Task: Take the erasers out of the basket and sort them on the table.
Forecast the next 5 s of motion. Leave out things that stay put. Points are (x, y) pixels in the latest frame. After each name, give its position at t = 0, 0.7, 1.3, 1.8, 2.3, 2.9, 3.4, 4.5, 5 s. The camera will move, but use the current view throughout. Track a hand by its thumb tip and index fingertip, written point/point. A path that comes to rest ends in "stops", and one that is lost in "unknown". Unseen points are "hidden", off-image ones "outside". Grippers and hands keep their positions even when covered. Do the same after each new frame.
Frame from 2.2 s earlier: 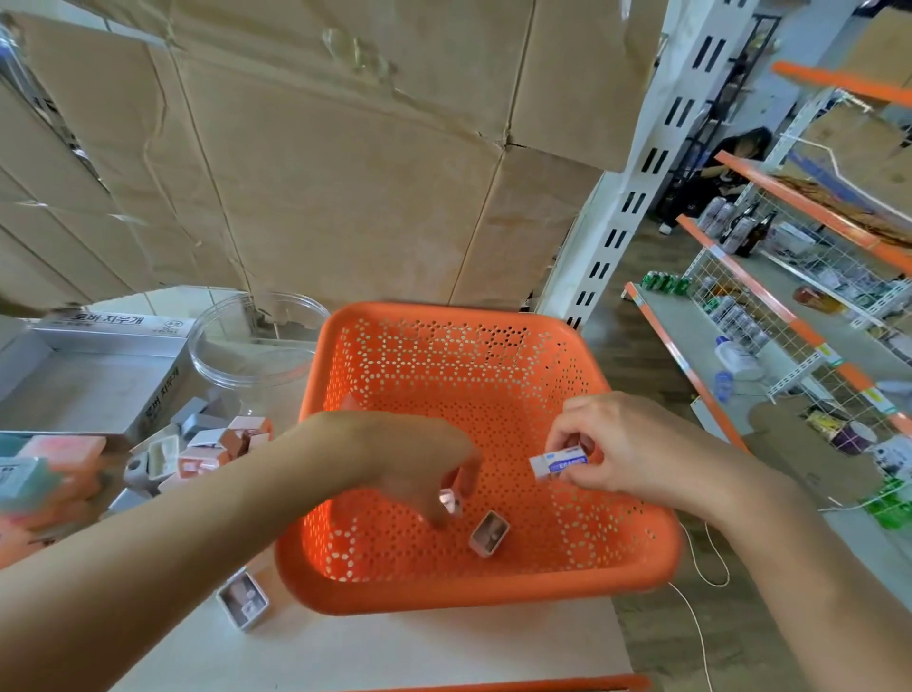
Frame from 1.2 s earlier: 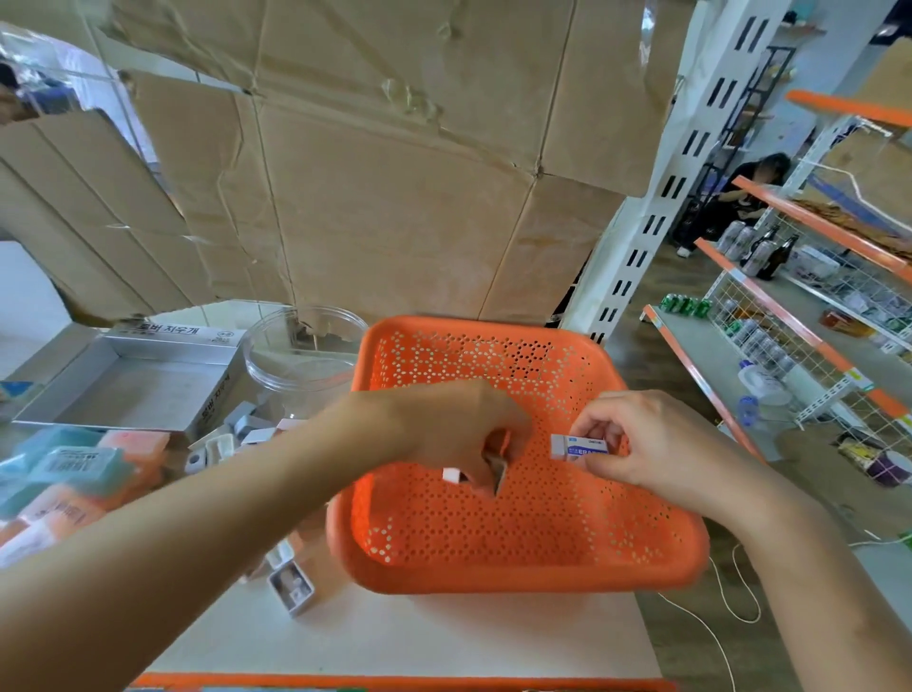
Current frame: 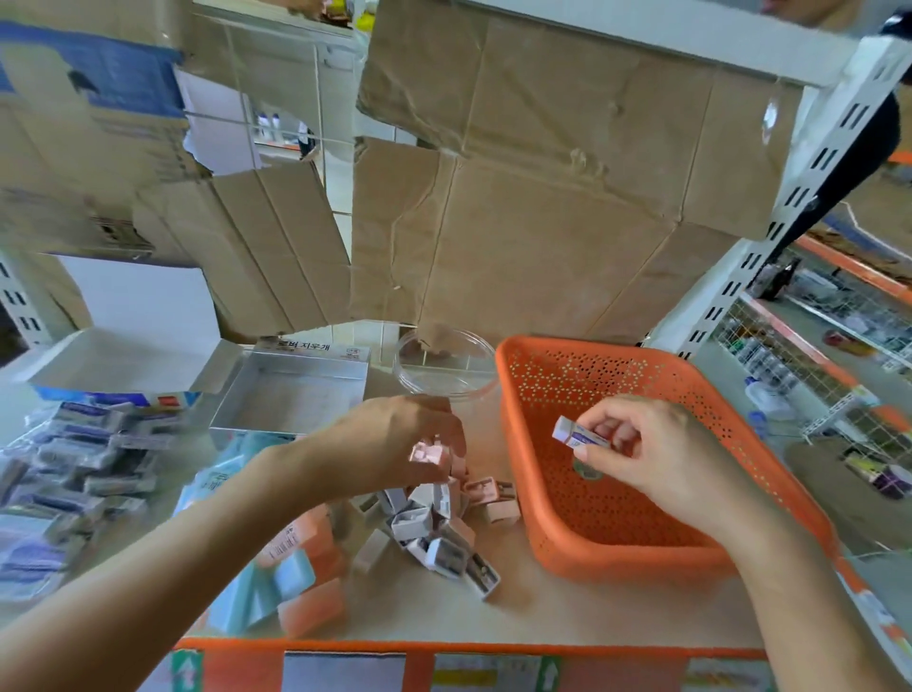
white eraser with purple sleeve: (579, 435) (324, 423) (72, 479) (33, 476) hidden hidden hidden hidden hidden
left hand: (451, 473)/(464, 453) (158, 355)/(189, 317) (28, 356)/(75, 310) (5, 360)/(60, 306) (100, 393)/(171, 354) (379, 450)/(403, 402) (388, 467)/(421, 435) (423, 363)/(437, 347) (398, 412)/(409, 396)
right hand: (572, 453)/(573, 447) (318, 438)/(316, 417) (59, 476)/(78, 451) (46, 464)/(66, 446) (291, 456)/(297, 430) (444, 435)/(425, 400) (425, 465)/(440, 438) (468, 377)/(459, 354) (454, 413)/(435, 400)

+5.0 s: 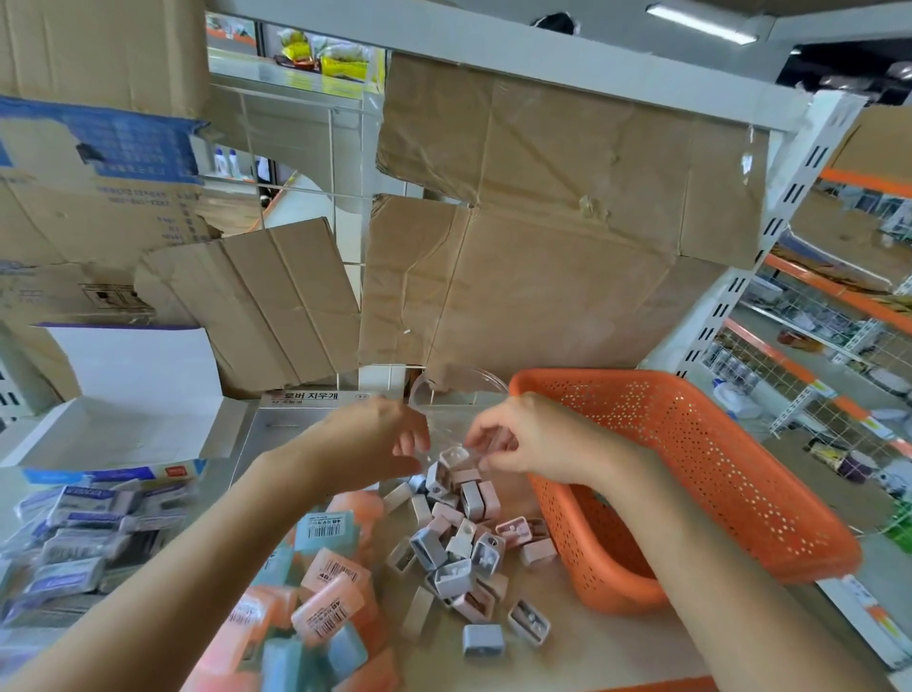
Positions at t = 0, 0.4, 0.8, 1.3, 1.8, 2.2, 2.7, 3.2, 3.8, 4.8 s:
light blue pencil sharpener: hidden hidden (470, 503) (459, 498) (464, 451) (467, 418) stops
white pencil sharpener: hidden hidden hidden (404, 472) (440, 382) hidden hidden hidden hidden hidden
grey-blue pencil sharpener: (428, 548) (428, 548) (428, 548) (428, 548) (428, 548) (428, 548) (428, 548) (428, 532) (427, 513) hidden
left hand: (424, 460)/(432, 442) (418, 494)/(439, 449) (409, 488)/(428, 471) (414, 478)/(429, 465) (447, 400)/(457, 386) (445, 412)/(460, 394) (432, 543)/(460, 493) (430, 553)/(450, 509) (433, 522)/(445, 483) (430, 395)/(446, 369)
right hand: (483, 456)/(461, 444) (487, 489)/(453, 472) (478, 515)/(445, 483) (460, 501)/(450, 481) (475, 406)/(478, 388) (491, 408)/(481, 390) (485, 552)/(459, 502) (465, 559)/(464, 519) (468, 526)/(473, 510) (479, 403)/(478, 380)

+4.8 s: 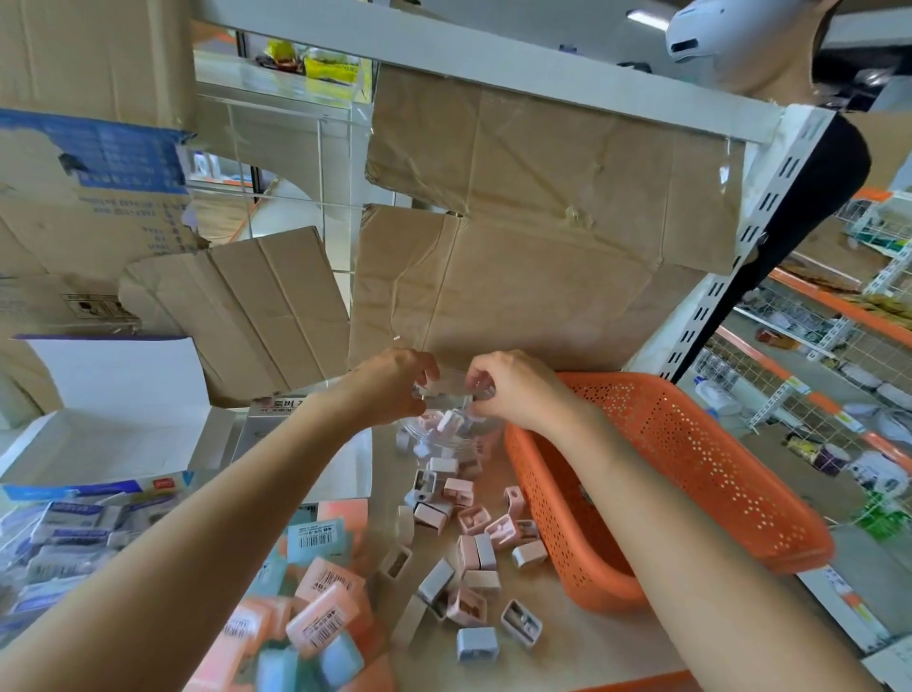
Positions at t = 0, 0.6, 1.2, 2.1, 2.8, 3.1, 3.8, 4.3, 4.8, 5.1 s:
pink pencil sharpener: (467, 554) (467, 554) (464, 552) (478, 403) hidden hidden hidden hidden hidden hidden
light blue pencil sharpener: (477, 642) (477, 642) (477, 642) (477, 642) (477, 642) (477, 642) (476, 640) (466, 625) (470, 625) (461, 583)
white pencil sharpener: (482, 581) (482, 581) (482, 581) (482, 581) (482, 581) (482, 581) hidden hidden hidden (408, 522)
left hand: (420, 401)/(436, 374) (428, 519)/(447, 482) (436, 571)/(447, 543) (420, 411)/(418, 397) (421, 429)/(428, 405) (424, 518)/(439, 474) (420, 637)/(448, 568) (442, 603)/(456, 555) (444, 590)/(455, 553) (428, 536)/(443, 501)
right hand: (469, 408)/(467, 385) (483, 520)/(441, 498) (470, 542)/(441, 534) (478, 413)/(466, 397) (466, 437)/(458, 412) (458, 524)/(442, 479) (459, 645)/(460, 549) (462, 632)/(465, 594) (473, 614)/(462, 601) (472, 577)/(464, 566)

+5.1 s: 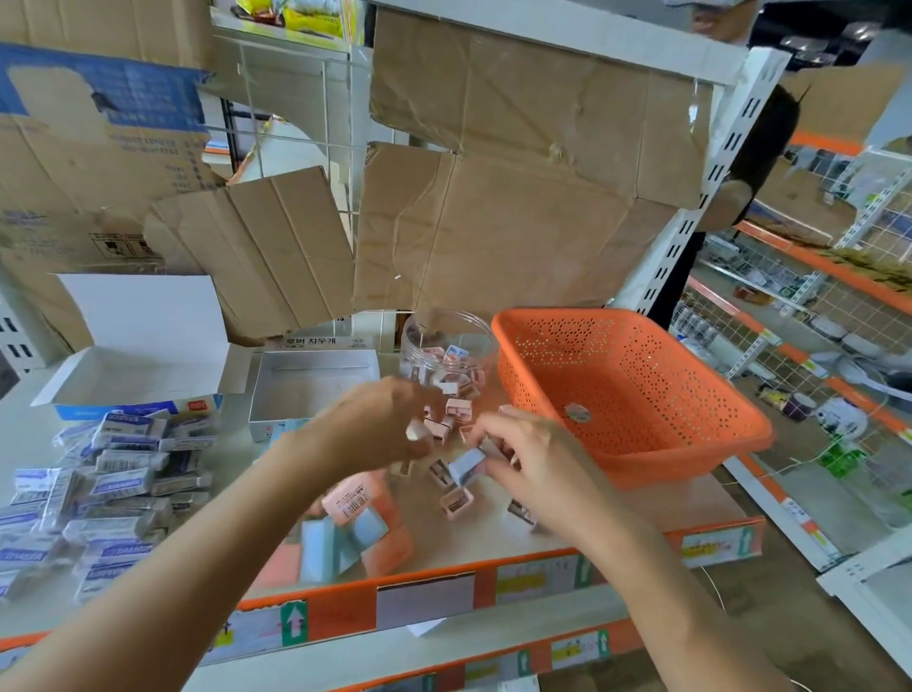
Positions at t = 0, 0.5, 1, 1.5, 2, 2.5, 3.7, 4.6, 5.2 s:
light blue pencil sharpener: (466, 464) (465, 340) hidden hidden hidden hidden hidden hidden hidden
white pencil sharpener: (418, 429) (426, 326) (428, 328) hidden hidden hidden hidden hidden hidden
grey pencil sharpener: (522, 515) (522, 515) (522, 515) (522, 515) (523, 507) (510, 487) hidden hidden hidden
grey pencil sharpener: (442, 474) (442, 474) (442, 474) (442, 474) hidden hidden (433, 339) hidden hidden
left hand: (436, 435)/(447, 409) (431, 340)/(436, 317) (438, 336)/(442, 320) (442, 449)/(453, 409) (479, 489)/(478, 443) (468, 490)/(474, 459) (442, 348)/(443, 327) (428, 428)/(429, 390) (422, 433)/(428, 401)
right hand: (475, 460)/(468, 451) (481, 332)/(467, 324) (471, 336)/(461, 319) (480, 449)/(463, 416) (518, 520)/(502, 476) (501, 492)/(486, 465) (463, 350)/(452, 324) (477, 405)/(453, 392) (468, 405)/(460, 399)

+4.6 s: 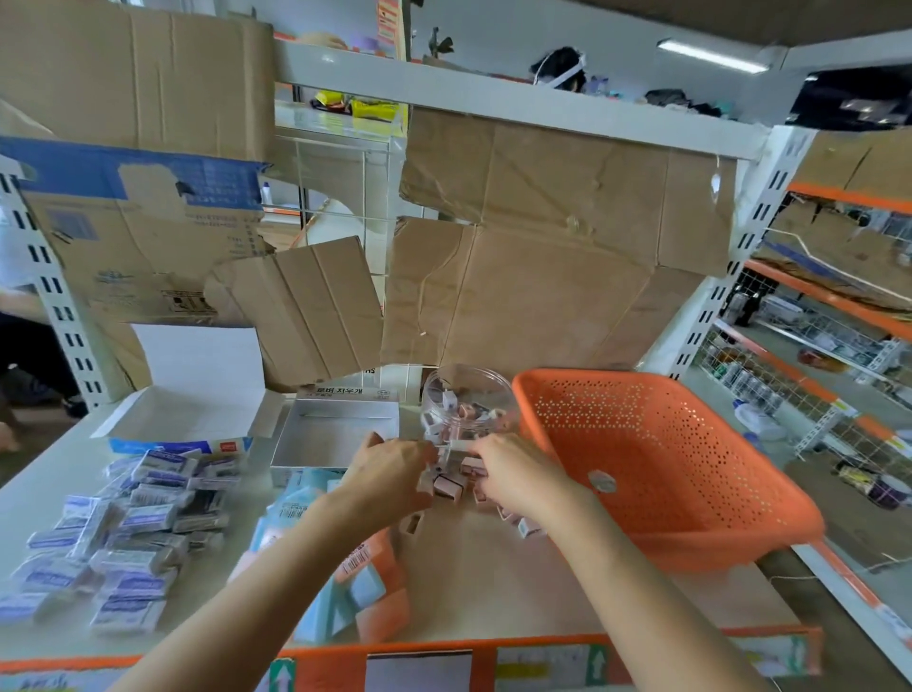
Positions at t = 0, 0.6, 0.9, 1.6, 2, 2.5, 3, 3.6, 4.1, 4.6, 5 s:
pink pencil sharpener: (473, 467) (473, 467) (485, 427) hidden hidden hidden hidden hidden hidden hidden hidden
grey-blue pencil sharpener: hidden hidden hidden (436, 468) (436, 468) (435, 470) (434, 471) (436, 395) (447, 396) hidden hidden
pale pink pencil sharpener: (447, 488) (447, 488) (447, 488) (447, 488) (447, 488) (447, 488) (454, 487) (495, 399) hidden hidden hidden
beige pencil sharpener: (412, 522) (412, 522) (412, 522) (412, 522) (412, 522) (412, 522) (412, 522) (412, 522) (412, 522) (412, 522) (415, 502)
left hand: (440, 486)/(445, 447) (434, 492)/(443, 458) (441, 463)/(447, 435) (460, 406)/(462, 383) (443, 425)/(447, 405) (428, 481)/(444, 446) (436, 474)/(443, 448) (443, 402)/(444, 375) (452, 394)/(458, 376) (438, 499)/(447, 471) (427, 539)/(447, 502)
right hand: (491, 467)/(469, 450) (483, 465)/(476, 458) (488, 420)/(483, 423) (492, 393)/(484, 381) (486, 413)/(478, 400) (454, 487)/(460, 469) (450, 484)/(457, 469) (501, 407)/(498, 391) (494, 398)/(484, 380) (478, 484)/(467, 466) (482, 487)/(474, 482)

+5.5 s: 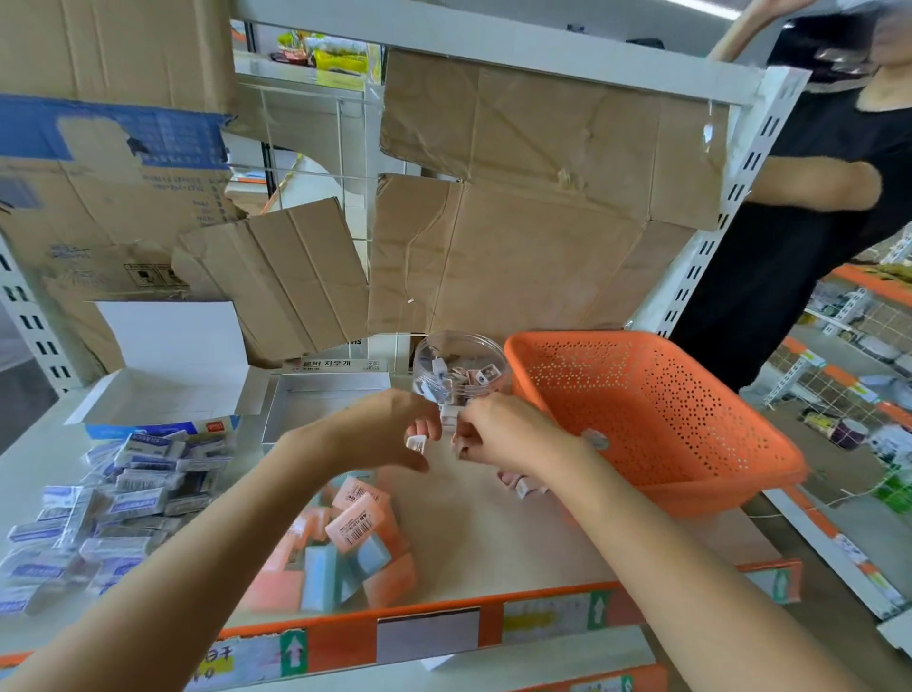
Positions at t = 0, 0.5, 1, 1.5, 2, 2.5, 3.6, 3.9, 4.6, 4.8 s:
beige pencil sharpener: (416, 444) (433, 355) (432, 351) hidden hidden hidden hidden hidden hidden hidden
pink pencil sharpener: (463, 444) (488, 358) hidden hidden hidden hidden hidden hidden hidden hidden
pink pencil sharpener: (465, 444) (465, 444) (465, 444) (465, 444) (454, 456) (423, 448) (426, 357) hidden hidden hidden
pink pencil sharpener: (510, 470) (510, 470) (510, 470) (510, 470) (510, 470) (507, 474) (495, 372) hidden hidden hidden
left hand: (432, 461)/(441, 429) (443, 370)/(448, 343) (449, 359)/(454, 343) (463, 457)/(481, 422) (458, 448)/(471, 440) (429, 450)/(442, 437) (432, 358)/(436, 354) (435, 355)/(452, 340) (445, 444)/(461, 423) (449, 459)/(463, 439)
right hand: (457, 443)/(466, 441) (479, 368)/(480, 356) (483, 359)/(475, 341) (514, 414)/(507, 394) (501, 471)/(489, 441) (498, 493)/(501, 448) (488, 376)/(488, 366) (497, 363)/(484, 343) (487, 489)/(490, 444) (508, 501)/(508, 458)

